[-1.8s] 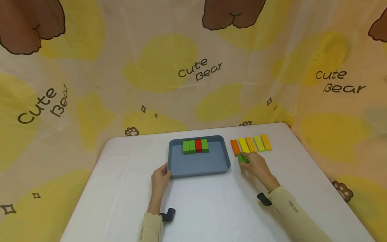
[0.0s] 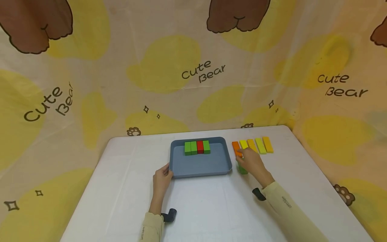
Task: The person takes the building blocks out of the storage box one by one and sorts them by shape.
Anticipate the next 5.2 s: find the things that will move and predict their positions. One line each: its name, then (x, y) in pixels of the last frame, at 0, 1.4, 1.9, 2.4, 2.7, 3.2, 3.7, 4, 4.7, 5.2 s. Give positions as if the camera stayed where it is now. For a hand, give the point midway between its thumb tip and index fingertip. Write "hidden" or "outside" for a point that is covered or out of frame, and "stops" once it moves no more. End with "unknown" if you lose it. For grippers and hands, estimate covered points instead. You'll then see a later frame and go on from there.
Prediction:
green rectangular block: (207, 147) (205, 144) (204, 144) (204, 144) (205, 144) (220, 142) (245, 155) (252, 158) (252, 162) (252, 163)
right hand: (235, 155) (202, 149) (201, 147) (201, 147) (203, 149) (218, 143) (243, 155) (250, 159) (249, 163) (249, 163)

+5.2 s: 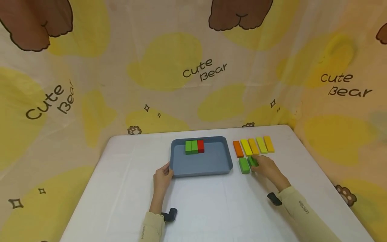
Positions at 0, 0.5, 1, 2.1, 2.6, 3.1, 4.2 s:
red rectangular block: (201, 147) (201, 147) (201, 147) (199, 144) (199, 144) (205, 146) (259, 158)
right hand: (250, 162) (233, 152) (207, 142) (197, 146) (196, 146) (202, 146) (257, 156)

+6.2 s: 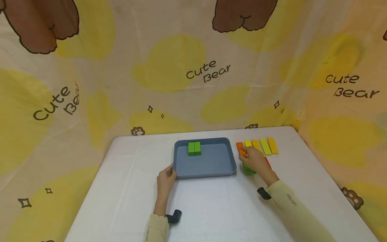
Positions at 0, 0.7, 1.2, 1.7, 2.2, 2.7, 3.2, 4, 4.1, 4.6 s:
green rectangular block: (198, 148) (198, 148) (196, 147) (195, 148) (196, 147) (196, 147) (202, 148) (256, 154) (261, 156) (273, 159)

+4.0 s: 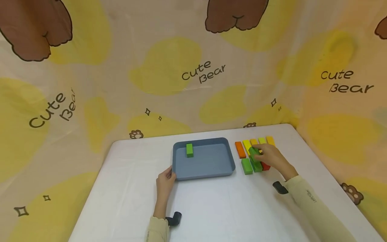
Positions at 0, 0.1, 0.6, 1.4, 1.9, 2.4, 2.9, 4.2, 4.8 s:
green rectangular block: (254, 153) (259, 154) (271, 158) (271, 159) stops
right hand: (251, 152) (256, 153) (268, 156) (267, 160) (267, 160) (252, 151) (206, 145) (187, 152) (187, 152)

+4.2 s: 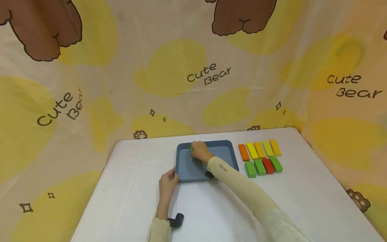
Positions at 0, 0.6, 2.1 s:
green rectangular block: (192, 151) (192, 150) (272, 153)
right hand: (190, 153) (190, 153) (267, 152)

